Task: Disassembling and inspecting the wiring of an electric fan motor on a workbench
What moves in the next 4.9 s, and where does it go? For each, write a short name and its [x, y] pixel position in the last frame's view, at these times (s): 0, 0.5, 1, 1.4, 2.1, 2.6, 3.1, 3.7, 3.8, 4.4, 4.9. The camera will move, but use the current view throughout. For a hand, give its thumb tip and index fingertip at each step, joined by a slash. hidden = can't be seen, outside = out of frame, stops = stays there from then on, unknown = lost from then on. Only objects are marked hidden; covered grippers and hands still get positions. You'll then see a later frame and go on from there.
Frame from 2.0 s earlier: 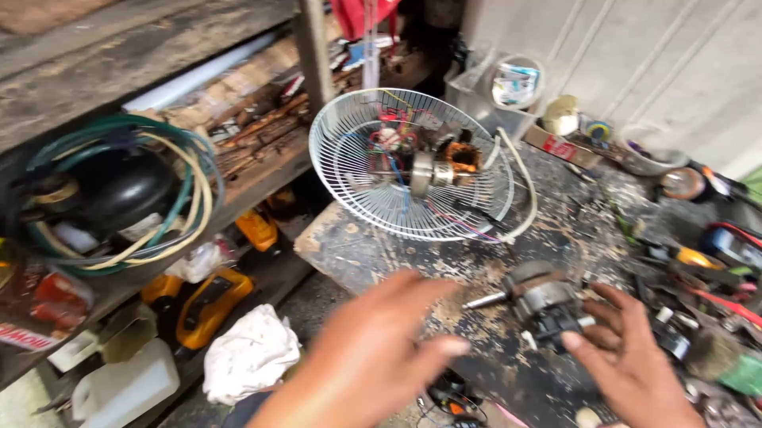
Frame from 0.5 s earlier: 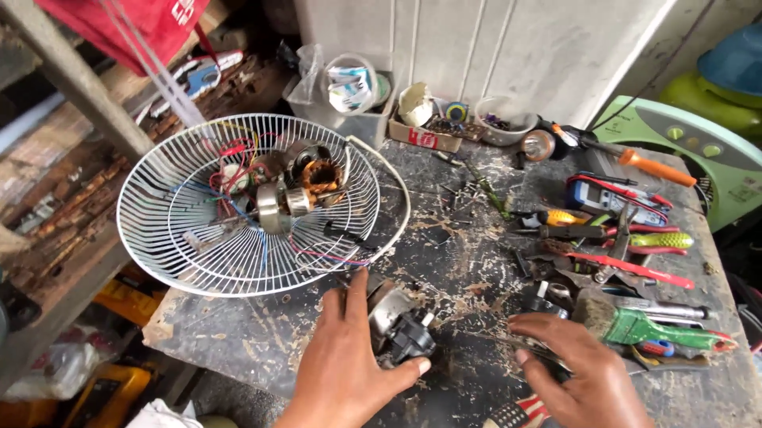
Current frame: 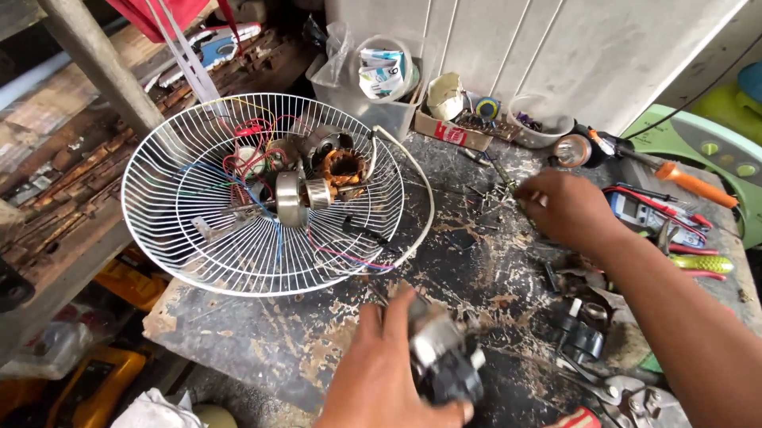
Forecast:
fan motor with black gearbox: [441, 354] [444, 363] [442, 360] [452, 387] [456, 400] stops
small metal screw: hidden hidden hidden [485, 332] [469, 361] [493, 375] [508, 390] [500, 371] [502, 361] [451, 372] [486, 415]
left hand: [467, 418]/[408, 289] [450, 408]/[426, 303] [472, 404]/[421, 301] [450, 363]/[442, 329] [453, 372]/[463, 353] [482, 380]/[486, 378] [494, 368]/[466, 399] [498, 354]/[489, 370] [489, 346]/[479, 360] [396, 337]/[396, 351] outside
right hand: [526, 203]/[516, 199] [505, 190]/[499, 192] [511, 223]/[506, 215] [498, 334]/[496, 328] [496, 359]/[485, 357] [500, 384]/[502, 382] [517, 403]/[516, 391] [509, 386]/[513, 386] [504, 380]/[512, 355] outside outside

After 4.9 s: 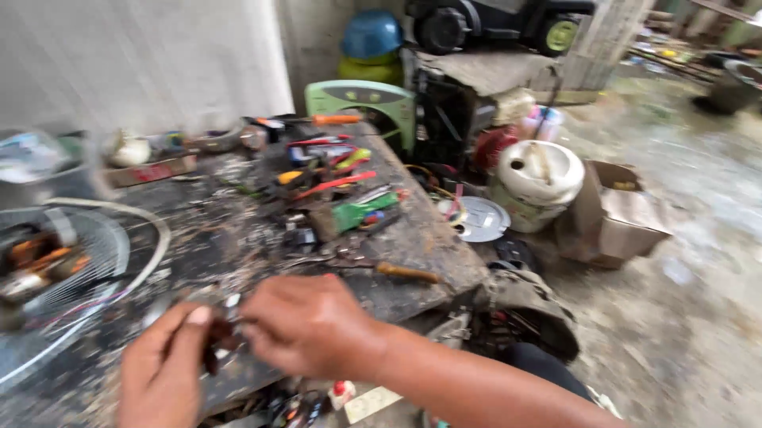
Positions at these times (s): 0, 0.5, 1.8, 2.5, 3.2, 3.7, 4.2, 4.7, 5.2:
fan motor with black gearbox: [220, 333] [220, 333] [201, 322] [201, 322] [200, 321] [203, 321] [205, 322] [202, 324] [201, 328]
small metal screw: [207, 308] [226, 307] [194, 287] hidden hidden hidden hidden hidden hidden
left hand: [203, 312]/[229, 333] [128, 308]/[135, 289] [173, 295]/[182, 289] [169, 293]/[175, 289] [168, 294]/[172, 299] [174, 295]/[179, 297] [169, 294]/[168, 305] [180, 294]/[170, 306] [183, 291]/[177, 299]
right hand: [247, 322]/[242, 322] [244, 311]/[245, 317] [206, 289]/[203, 290] [201, 284]/[198, 289] [197, 288]/[199, 288] [198, 291]/[204, 293] [199, 292]/[204, 294] [202, 286]/[207, 298] [208, 286]/[211, 294]

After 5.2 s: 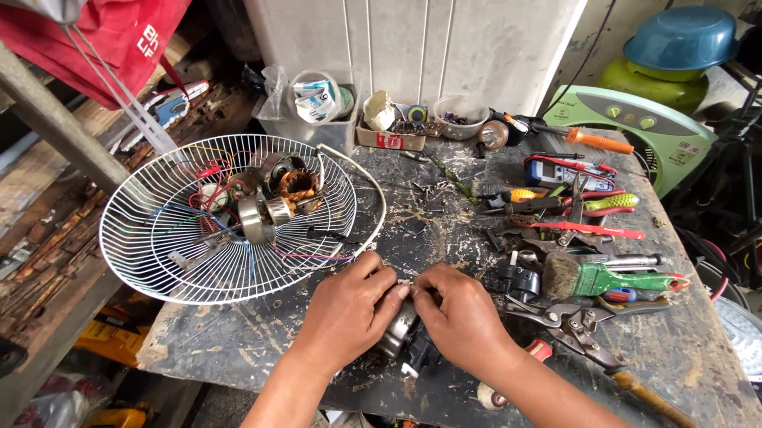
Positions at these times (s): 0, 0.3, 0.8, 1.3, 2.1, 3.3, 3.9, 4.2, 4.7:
fan motor with black gearbox: [402, 333] [399, 333] [395, 326] [393, 328] [390, 326] [400, 332] [395, 324] [389, 312] hidden
tin snips with yellow handle: [579, 329] [579, 329] [579, 329] [579, 329] [579, 329] [591, 331] [610, 325] stops
slim black-handled tool: [536, 206] [536, 206] [536, 206] [536, 206] [536, 206] [536, 206] [536, 206] [526, 205] [512, 207]
left hand: [404, 290]/[392, 292] [409, 298]/[390, 292] [393, 285]/[393, 279] [394, 280]/[397, 285] [396, 285]/[397, 283] [394, 282]/[399, 289] [384, 295]/[389, 291] [379, 298]/[384, 297] [377, 317]/[381, 307]
right hand: [420, 292]/[418, 300] [420, 309]/[417, 304] [409, 321]/[412, 306] [408, 322]/[408, 298] [404, 323]/[410, 306] [617, 367]/[605, 337] [624, 280]/[619, 259] [547, 208]/[530, 195] [531, 214]/[522, 200]

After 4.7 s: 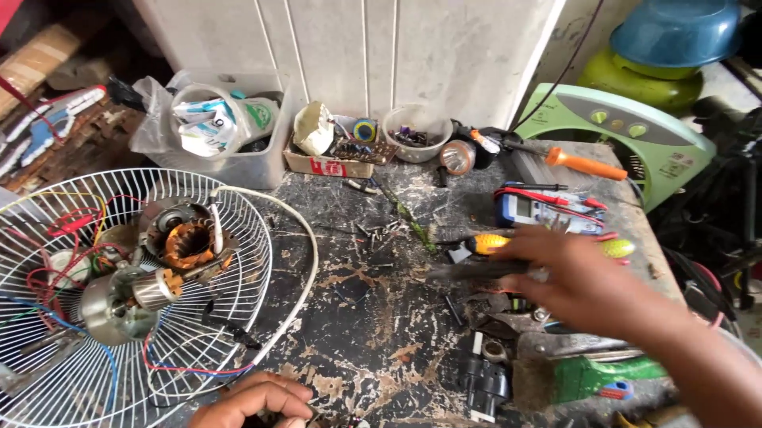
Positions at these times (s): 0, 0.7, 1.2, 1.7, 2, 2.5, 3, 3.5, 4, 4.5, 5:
large rusty locking pliers: [524, 323] [560, 335] [543, 382] [555, 390] [544, 389] [591, 354] hidden hidden hidden [600, 385] [629, 406]
slim black-handled tool: [479, 271] [430, 348] stops
left hand: [303, 427]/[311, 407] [268, 389]/[281, 372] unknown
right hand: [504, 285]/[492, 261] [633, 343]/[615, 322] outside/[608, 422] [599, 322]/[585, 298] outside/[596, 398] [677, 418]/[651, 381] outside [399, 374]/[373, 349] [526, 320]/[507, 298] outside outside

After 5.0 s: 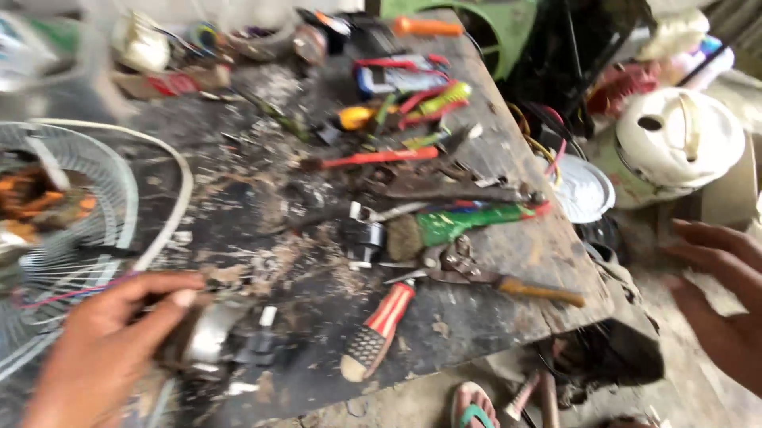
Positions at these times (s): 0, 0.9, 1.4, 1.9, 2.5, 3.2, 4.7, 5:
fan motor with black gearbox: [220, 340] [203, 339] [223, 339] [228, 338] [227, 340] [231, 334] [236, 314] [239, 314]
tin snips with yellow handle: [464, 267] [464, 267] [449, 249] [458, 253] [441, 253] stops
red toothbrush: [373, 158] [373, 158] [373, 158] [373, 158] [373, 158] [373, 158] [353, 164] [360, 166]
slim black-handled tool: [312, 220] [312, 220] [312, 220] [312, 220] [312, 220] [305, 217] [441, 190] [441, 190]
green and black handled pliers: [399, 128] [399, 128] [399, 128] [399, 128] [399, 128] [399, 128] [377, 115] [387, 123]
left hand: [188, 297]/[198, 282] [174, 294]/[185, 284] [185, 294]/[199, 283] [191, 293]/[205, 291] [190, 295]/[202, 294] [191, 290]/[208, 289] [208, 299]/[224, 289] [210, 297]/[224, 293]
right hand: [671, 273]/[663, 251] [633, 308]/[626, 295] [517, 273]/[518, 254] [526, 277]/[525, 257] [484, 220]/[465, 196] [328, 219]/[330, 207] [392, 146]/[389, 134] [407, 153]/[395, 144]

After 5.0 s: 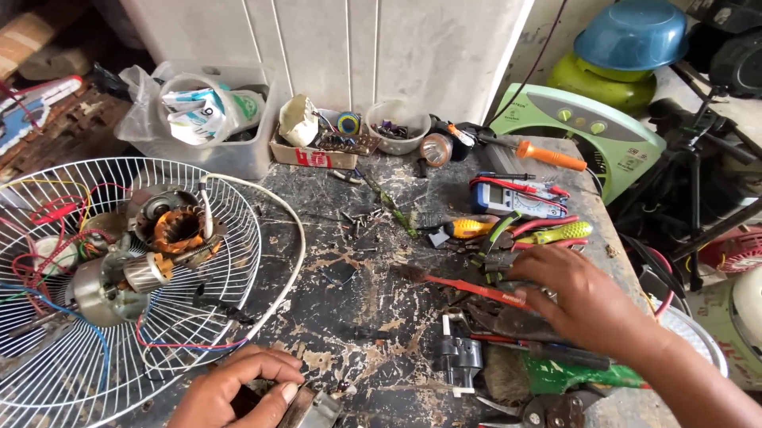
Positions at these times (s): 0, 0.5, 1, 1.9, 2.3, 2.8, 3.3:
fan motor with black gearbox: [312, 411] [309, 410] [305, 412] outside outside outside outside
red toothbrush: [467, 288] [509, 288] stops
slim black-handled tool: [562, 354] [562, 354] [588, 372] outside [583, 397] stops
left hand: [292, 384]/[304, 380] [287, 386]/[303, 372] [284, 389]/[298, 374] [279, 384]/[293, 375] [285, 383]/[297, 382] [289, 390]/[305, 392] [292, 393]/[300, 396]
right hand: [522, 292]/[509, 277] [564, 304]/[561, 280] [591, 383]/[594, 363] outside outside/[505, 408] outside outside

